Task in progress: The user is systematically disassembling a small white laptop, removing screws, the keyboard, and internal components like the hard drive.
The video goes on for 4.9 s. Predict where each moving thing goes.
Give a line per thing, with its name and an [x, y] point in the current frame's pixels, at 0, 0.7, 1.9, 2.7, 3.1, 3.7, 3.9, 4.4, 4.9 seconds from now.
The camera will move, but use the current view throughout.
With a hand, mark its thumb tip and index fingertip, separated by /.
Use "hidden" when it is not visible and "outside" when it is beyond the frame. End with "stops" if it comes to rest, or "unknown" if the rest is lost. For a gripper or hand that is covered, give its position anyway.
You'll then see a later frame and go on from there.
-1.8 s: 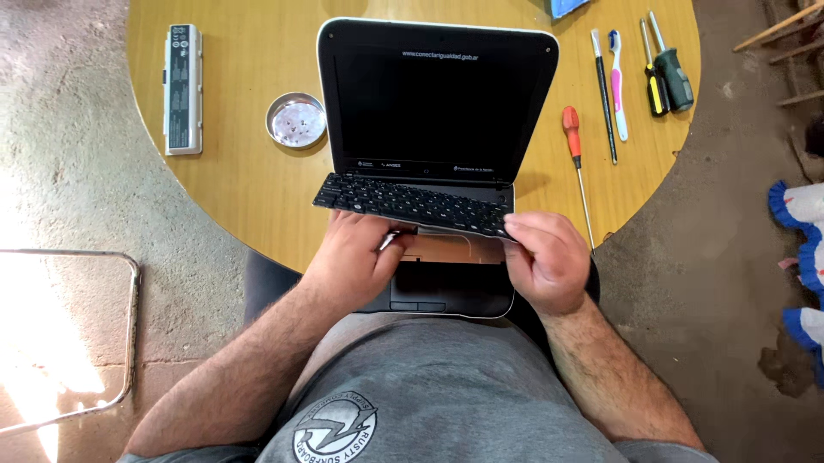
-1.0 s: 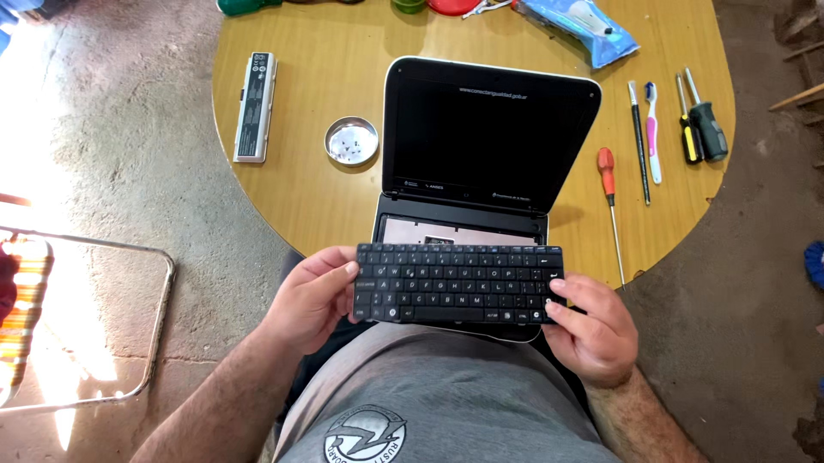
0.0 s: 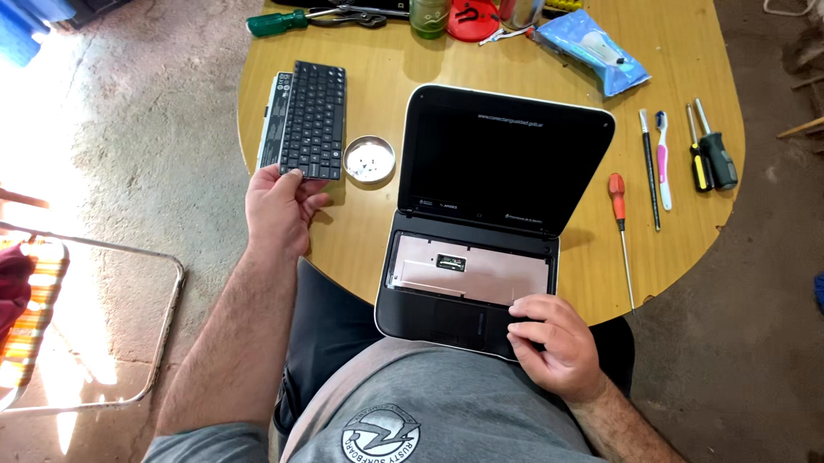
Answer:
black laptop keyboard: [314, 121] [320, 124] [331, 126] [343, 130] stops
orange-handled screwdriver: [621, 228] [621, 228] [621, 228] [621, 228] [621, 228] [610, 209] [578, 258] stops
left hand: [298, 171]/[296, 165] [310, 185]/[288, 165] [337, 186]/[301, 178] [428, 286]/[427, 264] [389, 262]/[392, 233] [389, 254]/[397, 239] [385, 254]/[396, 239] [394, 259]/[402, 247] [392, 256]/[402, 246]
right hand: [511, 331]/[513, 329] [517, 328]/[517, 326] [527, 324]/[527, 322] [538, 308]/[543, 302] [616, 284]/[623, 279] [600, 214]/[609, 185] [596, 239]/[602, 231] [456, 338]/[459, 265] [447, 327]/[443, 266]

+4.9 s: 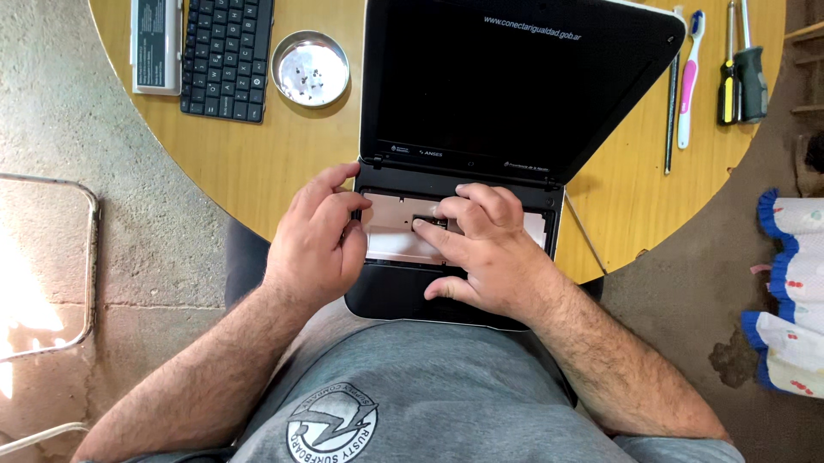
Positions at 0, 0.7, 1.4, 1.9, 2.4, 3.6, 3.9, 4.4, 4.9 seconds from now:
silver metal cover plate: [451, 234] [450, 234] [464, 268] [494, 298] [472, 326] [221, 23] [219, 25] [217, 18] [264, 45]
left hand: [351, 217]/[364, 204] [385, 260]/[379, 197] [390, 257]/[391, 254] [395, 289]/[401, 282] [373, 324]/[375, 326] [200, 90]/[187, 89] [190, 94]/[174, 85] [201, 90]/[170, 79] [203, 127]/[154, 91]
right hand: [421, 303]/[417, 227] [505, 272]/[513, 213] [537, 275]/[537, 277] [592, 301]/[590, 305] [566, 322]/[567, 316] [532, 325]/[532, 321] [533, 326]/[531, 321] [524, 327]/[522, 322] [542, 318]/[543, 311]

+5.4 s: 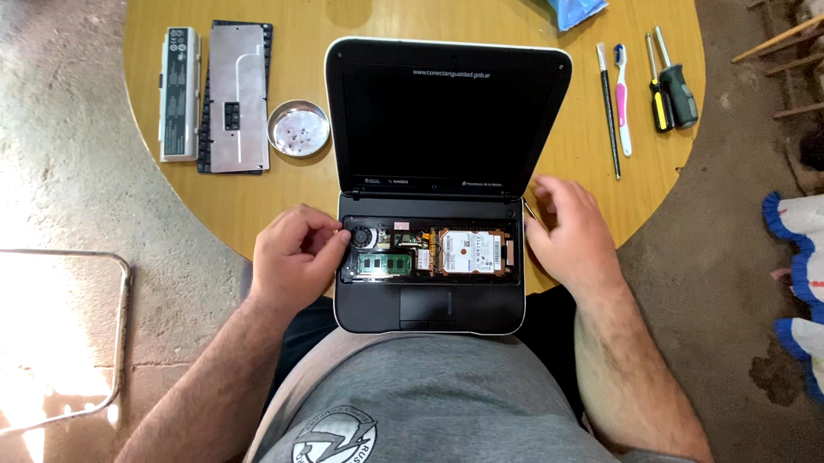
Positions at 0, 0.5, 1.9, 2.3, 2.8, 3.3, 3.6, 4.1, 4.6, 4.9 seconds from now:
orange-handled screwdriver: [529, 210] [551, 170] [595, 232] [612, 273] [591, 258] [583, 254] [576, 234] [584, 232] [597, 225] [625, 231]
left hand: [346, 232]/[338, 229] [351, 233]/[349, 232] [360, 236]/[354, 235] [357, 241]/[352, 237] [358, 241]/[353, 237] [358, 241]/[353, 238] [358, 242]/[354, 238] [358, 242]/[354, 238] [449, 271]/[456, 256] [540, 267]/[548, 275]
right hand: [528, 222]/[537, 181] [554, 193]/[548, 168] [589, 255]/[572, 243] [632, 305]/[772, 302] [609, 297]/[698, 288] [605, 292]/[669, 284] [632, 296]/[667, 251] [713, 278]/[654, 252] [710, 281]/[633, 230] [665, 224]/[598, 253]

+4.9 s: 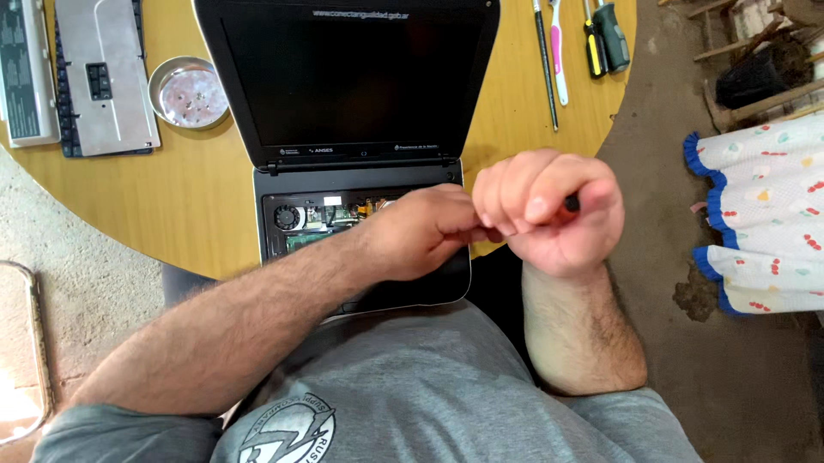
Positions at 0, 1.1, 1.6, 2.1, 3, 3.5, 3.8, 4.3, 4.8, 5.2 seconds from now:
orange-handled screwdriver: [554, 208] [532, 214] [533, 214] [584, 233] [583, 260] [593, 251] [555, 246] [552, 243] [547, 243] [538, 245]
left hand: [481, 233]/[488, 241] [496, 250]/[471, 229] [487, 249]/[476, 228] [450, 249]/[457, 226] [170, 99]/[174, 94] [211, 132]/[223, 141] [351, 253]/[353, 249] [345, 257]/[356, 232] [346, 259]/[355, 239] [349, 260]/[358, 240]
right hand: [599, 184]/[533, 220] [507, 209]/[531, 154] [517, 217]/[550, 154] [592, 232]/[663, 170] [595, 264]/[671, 226] [616, 262]/[731, 234] [572, 254]/[646, 234] [564, 253]/[624, 232] [554, 255]/[609, 230] [555, 266]/[577, 240]

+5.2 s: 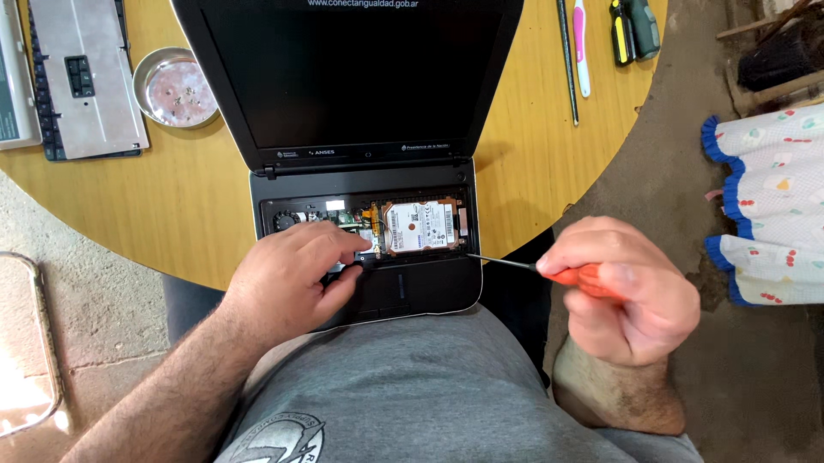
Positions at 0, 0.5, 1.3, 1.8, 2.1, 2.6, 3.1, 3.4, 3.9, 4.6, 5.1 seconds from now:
orange-handled screwdriver: [561, 273] [548, 282] [564, 269] [546, 259] [546, 278] [542, 265] [544, 258] [541, 269] [539, 258] [534, 250] [531, 253]
left hand: [352, 269]/[361, 246] [430, 284]/[451, 257] [499, 257]/[492, 266] [511, 271]/[495, 257] [509, 275]/[503, 265] [506, 261]/[512, 261] [501, 259]/[515, 259] [508, 282]/[495, 259] [505, 275]/[487, 253] [500, 268]/[507, 250] [503, 277]/[485, 250]
right hand: [580, 295]/[609, 273] [619, 319]/[591, 306] [640, 277]/[564, 284] [587, 278]/[576, 243] [639, 324]/[575, 279] [612, 289]/[574, 266] [599, 278]/[585, 241] [546, 290]/[581, 251] [537, 279]/[583, 225] [535, 259]/[567, 211] [519, 256]/[550, 210]

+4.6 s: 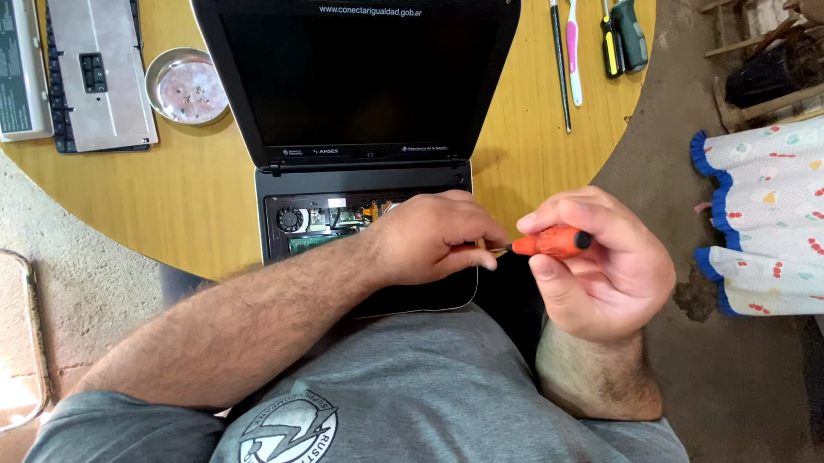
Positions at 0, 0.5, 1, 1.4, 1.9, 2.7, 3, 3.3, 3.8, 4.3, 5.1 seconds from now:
orange-handled screwdriver: [530, 244] [528, 248] [571, 253] [547, 247] [536, 252] [535, 232] [517, 214] [522, 229] [526, 252] [525, 236] [539, 249]
left hand: [498, 265]/[504, 249] [500, 274]/[483, 248] [468, 219]/[484, 223] [466, 238]/[494, 244] [481, 251]/[491, 253] [478, 242]/[499, 248] [483, 244]/[486, 246] [493, 259]/[475, 249] [492, 265]/[486, 255] [491, 253]/[484, 246] [460, 227]/[484, 229]
right hand: [532, 253]/[562, 208] [516, 251]/[546, 207] [581, 259]/[631, 212] [547, 252]/[583, 199] [554, 261]/[601, 235] [572, 237]/[585, 205] [540, 212]/[560, 167] [510, 231]/[559, 180] [519, 268]/[564, 210] [524, 243]/[567, 183] [551, 256]/[603, 205]

